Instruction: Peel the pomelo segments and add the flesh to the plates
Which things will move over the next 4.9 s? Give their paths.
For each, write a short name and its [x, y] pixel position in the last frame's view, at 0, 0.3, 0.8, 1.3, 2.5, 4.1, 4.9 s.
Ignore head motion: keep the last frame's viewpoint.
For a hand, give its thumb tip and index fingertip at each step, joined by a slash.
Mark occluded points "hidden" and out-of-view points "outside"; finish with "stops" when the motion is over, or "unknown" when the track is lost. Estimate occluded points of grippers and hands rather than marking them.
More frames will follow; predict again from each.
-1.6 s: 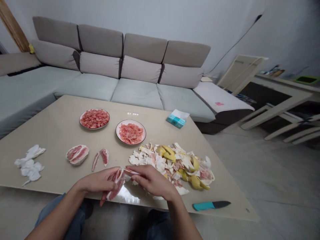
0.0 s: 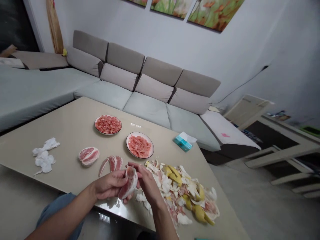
pink pomelo segment with white pith: [129, 183] [134, 181] [137, 177] [139, 182] [135, 180] [131, 177] [130, 172]
left hand: [129, 179]/[139, 176] [133, 174]/[138, 172] [138, 184]/[138, 187] [138, 189]/[143, 183] [132, 186]/[137, 182] unknown
right hand: [137, 167]/[129, 164] [135, 185]/[137, 166] [138, 184]/[141, 165] [142, 186]/[141, 170] [138, 188]/[137, 172] [135, 180]/[133, 170] [135, 177]/[132, 172]

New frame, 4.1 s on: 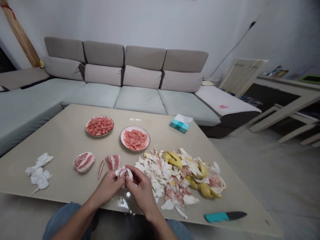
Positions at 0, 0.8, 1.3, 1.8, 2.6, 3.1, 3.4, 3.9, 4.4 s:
pink pomelo segment with white pith: [123, 174] [123, 169] [123, 169] [122, 170] [116, 163] [98, 155] [100, 156] [115, 162] [115, 162]
pink pomelo segment: hidden hidden [130, 170] [128, 172] [141, 165] [113, 159] [113, 157] hidden hidden
right hand: [127, 177]/[124, 167] [129, 173]/[125, 169] [130, 177]/[125, 171] [127, 178]/[125, 168] [140, 162]/[138, 160] [115, 161]/[113, 155] [115, 161]/[114, 153] [123, 171]/[120, 165] [125, 172]/[120, 166]

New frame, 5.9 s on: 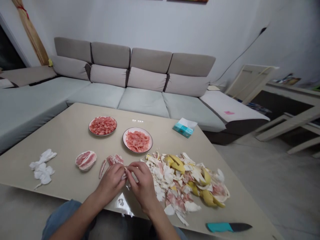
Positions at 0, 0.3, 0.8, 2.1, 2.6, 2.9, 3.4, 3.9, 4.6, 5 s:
pink pomelo segment with white pith: [125, 174] [124, 173] [125, 174] [118, 171] [123, 173] [124, 173] [125, 175] [125, 175] [124, 173] [127, 186]
left hand: [123, 177]/[129, 173] [125, 176]/[130, 172] [129, 178]/[131, 174] [121, 164]/[122, 165] [126, 171]/[128, 162] [128, 171]/[127, 163] [131, 174]/[129, 169] [130, 176]/[127, 170] [127, 176]/[126, 168] [129, 190]/[130, 180]
right hand: [129, 171]/[127, 168] [133, 166]/[132, 169] [136, 165]/[135, 166] [154, 162]/[151, 168] [158, 164]/[157, 163] [142, 171]/[138, 165] [136, 173]/[133, 175] [149, 167]/[149, 174] [135, 180]/[133, 183] [140, 178]/[144, 194]

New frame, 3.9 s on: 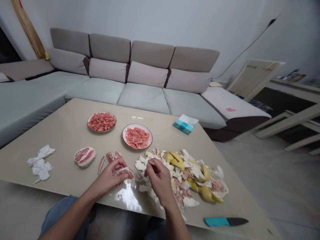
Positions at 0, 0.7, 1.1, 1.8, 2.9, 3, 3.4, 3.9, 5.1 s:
pink pomelo segment with white pith: [124, 172] [123, 170] [127, 183] [129, 209] [128, 178] [128, 180] [124, 179] [126, 176] [123, 172]
left hand: [129, 173]/[127, 167] [127, 173]/[125, 165] [128, 187]/[129, 177] [129, 211]/[135, 199] [128, 170]/[130, 168] [130, 170]/[131, 172] [128, 170]/[129, 177] [128, 170]/[132, 165] [127, 167]/[128, 167]
right hand: [149, 164]/[148, 171] [134, 177]/[132, 180] [140, 176]/[144, 191] [146, 172]/[146, 186] [135, 182]/[129, 182] [133, 182]/[128, 184] [171, 161]/[171, 170] [171, 164]/[171, 171] [131, 175]/[127, 173]

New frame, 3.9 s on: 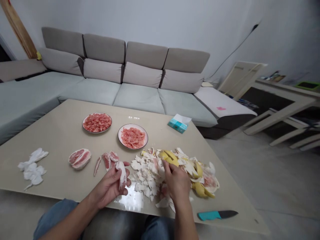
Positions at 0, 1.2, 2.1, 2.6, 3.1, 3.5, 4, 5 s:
pink pomelo segment with white pith: [122, 175] [118, 172] [115, 176] [116, 176] [118, 173] [118, 173] [120, 175] [120, 176]
left hand: [123, 170]/[127, 165] [122, 167]/[124, 167] [121, 170]/[112, 184] [122, 170]/[114, 183] [121, 166]/[125, 169] [121, 165]/[127, 163] [124, 168]/[126, 165] [122, 170]/[129, 170]
right hand: [165, 162]/[166, 169] [126, 174]/[122, 173] [124, 179]/[118, 176] [131, 173]/[127, 175] [148, 170]/[143, 172] [131, 176]/[130, 181] [128, 177]/[124, 177] [152, 168]/[147, 165]

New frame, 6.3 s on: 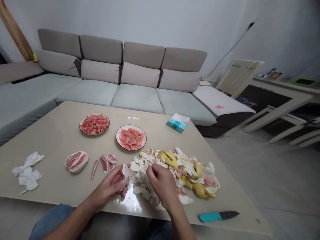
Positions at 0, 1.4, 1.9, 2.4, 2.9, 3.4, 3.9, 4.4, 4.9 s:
pink pomelo segment with white pith: [123, 179] [124, 175] [125, 177] [123, 183] [124, 186] [122, 187] [124, 185] [121, 185] [121, 177]
left hand: [125, 180]/[130, 166] [123, 179]/[128, 167] [125, 183]/[129, 172] [122, 181]/[127, 179] [121, 183]/[126, 184] [121, 183]/[125, 183] [122, 183]/[126, 181] [121, 187]/[118, 182] [120, 182]/[122, 162]
right hand: [152, 169]/[152, 177] [127, 173]/[129, 174] [132, 174]/[131, 180] [124, 188]/[128, 184] [122, 190]/[127, 191] [122, 191]/[128, 189] [122, 188]/[128, 190] [124, 191]/[123, 179] [130, 186]/[127, 180]

